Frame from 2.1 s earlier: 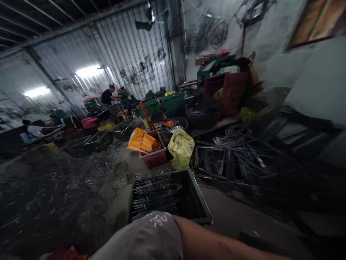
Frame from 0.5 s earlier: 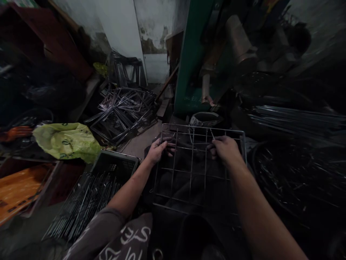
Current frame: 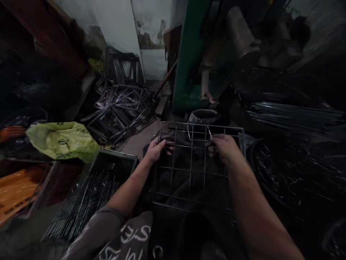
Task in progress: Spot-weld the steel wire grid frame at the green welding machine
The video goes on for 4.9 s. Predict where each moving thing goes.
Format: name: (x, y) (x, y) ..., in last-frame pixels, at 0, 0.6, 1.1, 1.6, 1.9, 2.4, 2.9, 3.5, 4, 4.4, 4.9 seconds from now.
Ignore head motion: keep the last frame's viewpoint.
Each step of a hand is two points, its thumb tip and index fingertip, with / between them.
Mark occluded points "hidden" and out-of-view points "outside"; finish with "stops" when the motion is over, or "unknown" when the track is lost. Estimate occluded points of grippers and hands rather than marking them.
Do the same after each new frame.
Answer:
steel wire grid frame: (198, 168) (197, 167) (197, 165) (196, 164) (195, 164) (196, 164) (196, 165) (196, 167) (200, 157) (201, 148) (205, 146)
small U-shaped wire piece: (199, 134) (200, 132) (200, 133) (198, 134) (200, 133) (198, 133) (198, 133) (195, 133) (197, 123) (200, 116) (203, 118)
left hand: (167, 141)/(169, 137) (166, 141)/(168, 137) (165, 141)/(168, 138) (164, 140)/(167, 138) (163, 140)/(167, 138) (163, 141)/(167, 138) (164, 141)/(166, 138) (162, 142)/(165, 138) (160, 137)/(162, 135) (164, 126)/(166, 127) (169, 125)/(171, 125)
right hand: (210, 140)/(209, 139) (210, 139)/(210, 138) (211, 139)/(209, 138) (211, 139)/(208, 138) (210, 139)/(207, 137) (211, 137)/(209, 138) (209, 137)/(209, 136) (205, 137)/(212, 127) (209, 127)/(214, 123) (210, 120)/(209, 123) (215, 120)/(213, 122)

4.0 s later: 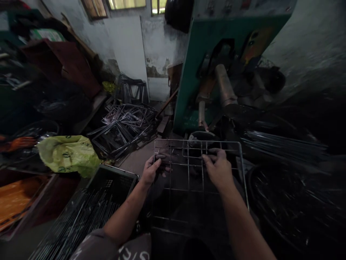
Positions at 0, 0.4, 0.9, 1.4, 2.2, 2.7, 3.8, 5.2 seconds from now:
steel wire grid frame: (197, 183) (198, 173) (201, 172) (201, 170) (202, 168) (212, 172) (224, 174) (223, 170)
small U-shaped wire piece: (195, 150) (197, 143) (200, 145) (199, 142) (201, 139) (207, 141) (218, 141) (218, 140)
left hand: (161, 160)/(163, 158) (166, 151)/(167, 151) (170, 149)/(171, 149) (170, 148)/(171, 147) (172, 146)/(173, 144) (178, 147)/(179, 147) (189, 147)/(189, 146) (190, 146)/(190, 145)
right hand: (205, 155)/(209, 151) (206, 148)/(205, 150) (211, 148)/(209, 148) (209, 145)/(207, 146) (209, 142)/(208, 144) (203, 148)/(217, 144) (208, 147)/(230, 149) (209, 147)/(230, 147)

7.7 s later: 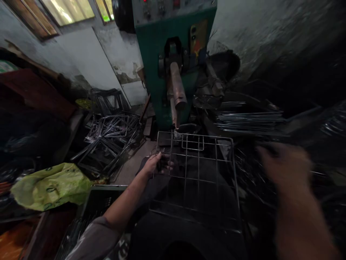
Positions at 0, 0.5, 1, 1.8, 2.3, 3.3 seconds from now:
steel wire grid frame: (195, 176) (193, 175) (193, 175) (193, 169) (194, 161) (180, 163)
small U-shaped wire piece: (193, 143) (189, 143) (189, 144) (186, 137) (186, 131) (172, 134)
left hand: (161, 152)/(168, 157) (159, 154)/(168, 158) (160, 156)/(168, 160) (159, 151)/(168, 155) (160, 145)/(169, 149) (148, 152)/(156, 154)
right hand: (242, 144)/(240, 142) (189, 140)/(189, 141) (189, 140)/(187, 140) (187, 134)/(184, 133) (187, 129)/(185, 130) (206, 137)/(205, 136)

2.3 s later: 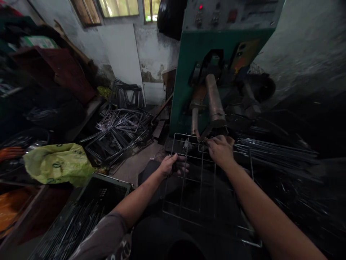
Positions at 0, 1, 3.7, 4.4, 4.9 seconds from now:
steel wire grid frame: (211, 181) (194, 178) (199, 186) stops
small U-shaped wire piece: (208, 147) (191, 146) (197, 154) stops
left hand: (178, 154)/(185, 160) (163, 157)/(170, 161) (166, 164)/(167, 174) stops
right hand: (209, 145)/(206, 144) (229, 158)/(225, 156) outside (197, 237)/(192, 211) (199, 237)/(189, 219)

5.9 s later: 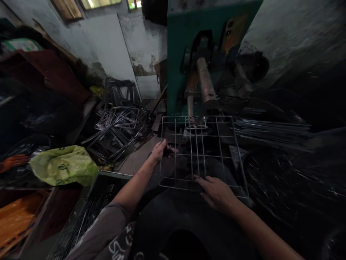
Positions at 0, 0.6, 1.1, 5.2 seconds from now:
steel wire grid frame: (201, 152) (201, 150) (199, 141) (169, 130)
small U-shaped wire piece: (196, 123) (196, 122) (192, 113) hidden
straight steel wire rod: (197, 154) (198, 152) (198, 145) hidden
left hand: (167, 139)/(167, 148) (168, 137)/(168, 145) (166, 131)/(167, 139) (154, 147)/(157, 142)
right hand: (204, 190)/(195, 180) (205, 187)/(195, 176) (215, 176)/(213, 167) (246, 212)/(244, 213)

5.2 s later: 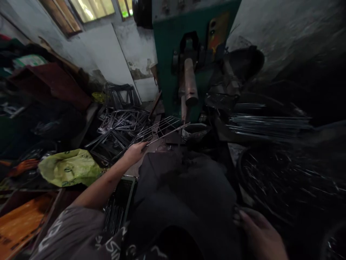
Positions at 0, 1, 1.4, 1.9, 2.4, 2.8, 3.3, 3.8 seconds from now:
steel wire grid frame: (161, 131) (152, 155) (178, 144) (180, 143) (179, 139) (179, 133) (180, 133) (183, 131)
left hand: (147, 147)/(150, 142) (144, 173)/(149, 164) (159, 157)/(165, 151) (159, 154)/(166, 151) (160, 149)/(163, 149) (159, 144)/(161, 147) (160, 144)/(162, 146) (167, 142)/(166, 144)
right hand: (238, 208)/(238, 210) (231, 188)/(233, 186) (192, 152)/(195, 150) unknown

